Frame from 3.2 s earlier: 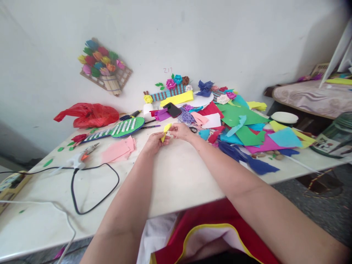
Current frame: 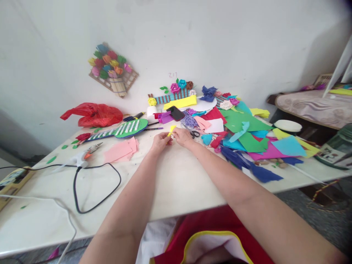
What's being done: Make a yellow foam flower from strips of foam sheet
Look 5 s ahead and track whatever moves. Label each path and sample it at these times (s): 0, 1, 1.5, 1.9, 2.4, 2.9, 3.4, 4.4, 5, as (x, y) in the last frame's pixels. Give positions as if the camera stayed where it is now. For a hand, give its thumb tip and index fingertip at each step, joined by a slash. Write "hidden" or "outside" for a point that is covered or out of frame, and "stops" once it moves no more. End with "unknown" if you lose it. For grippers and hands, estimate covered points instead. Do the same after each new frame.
right hand: (173, 134)/(172, 135) (173, 135)/(171, 136) (174, 135)/(172, 135) (172, 135)/(171, 135) (174, 137)/(173, 138) (174, 139)/(176, 140) (171, 138)/(172, 139) (176, 128)/(173, 127) (178, 128)/(176, 124)

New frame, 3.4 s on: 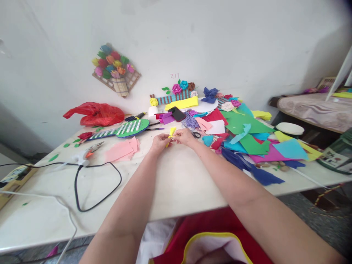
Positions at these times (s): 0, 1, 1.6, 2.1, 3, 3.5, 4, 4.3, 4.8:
right hand: (172, 138)/(173, 139) (178, 129)/(174, 128) (179, 129)/(177, 124) (180, 130)/(178, 127) (176, 133)/(178, 132) (176, 134)/(178, 134) (175, 136)/(175, 135) stops

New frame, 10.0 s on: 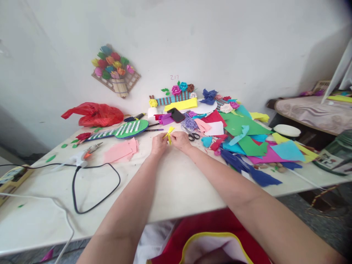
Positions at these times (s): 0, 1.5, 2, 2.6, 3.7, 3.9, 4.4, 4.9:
left hand: (167, 138)/(170, 135) (169, 140)/(171, 143) (169, 142)/(170, 143) (169, 138)/(170, 141) (176, 140)/(175, 140) (176, 139)/(176, 139) (175, 138)/(175, 140) (173, 139)/(173, 140)

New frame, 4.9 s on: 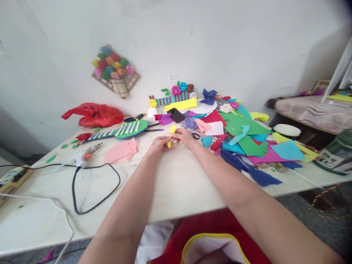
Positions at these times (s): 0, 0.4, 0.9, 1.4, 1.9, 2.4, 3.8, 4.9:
right hand: (172, 134)/(172, 136) (177, 126)/(174, 131) (177, 134)/(176, 139) (176, 136)/(176, 140) (176, 136)/(176, 139) (172, 136)/(173, 138) (174, 131)/(177, 133) (173, 134)/(179, 136)

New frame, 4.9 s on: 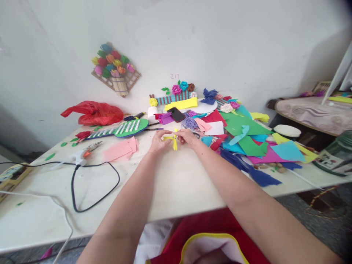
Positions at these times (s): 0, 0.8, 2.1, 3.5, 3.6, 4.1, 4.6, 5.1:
yellow foam strip bundle: (174, 139) (176, 140) (176, 140) (175, 140) (174, 140) (172, 141) (170, 145) (170, 143)
left hand: (169, 140)/(172, 134) (173, 142)/(174, 141) (172, 142)/(173, 141) (171, 140)/(171, 140) (170, 141)/(171, 140) (171, 142)/(172, 140) (171, 146)/(172, 144) (171, 146)/(171, 144)
right hand: (173, 133)/(179, 136) (174, 134)/(177, 136) (177, 136)/(175, 131) (178, 136)/(176, 137) (178, 137)/(175, 136) (176, 139)/(174, 138) stops

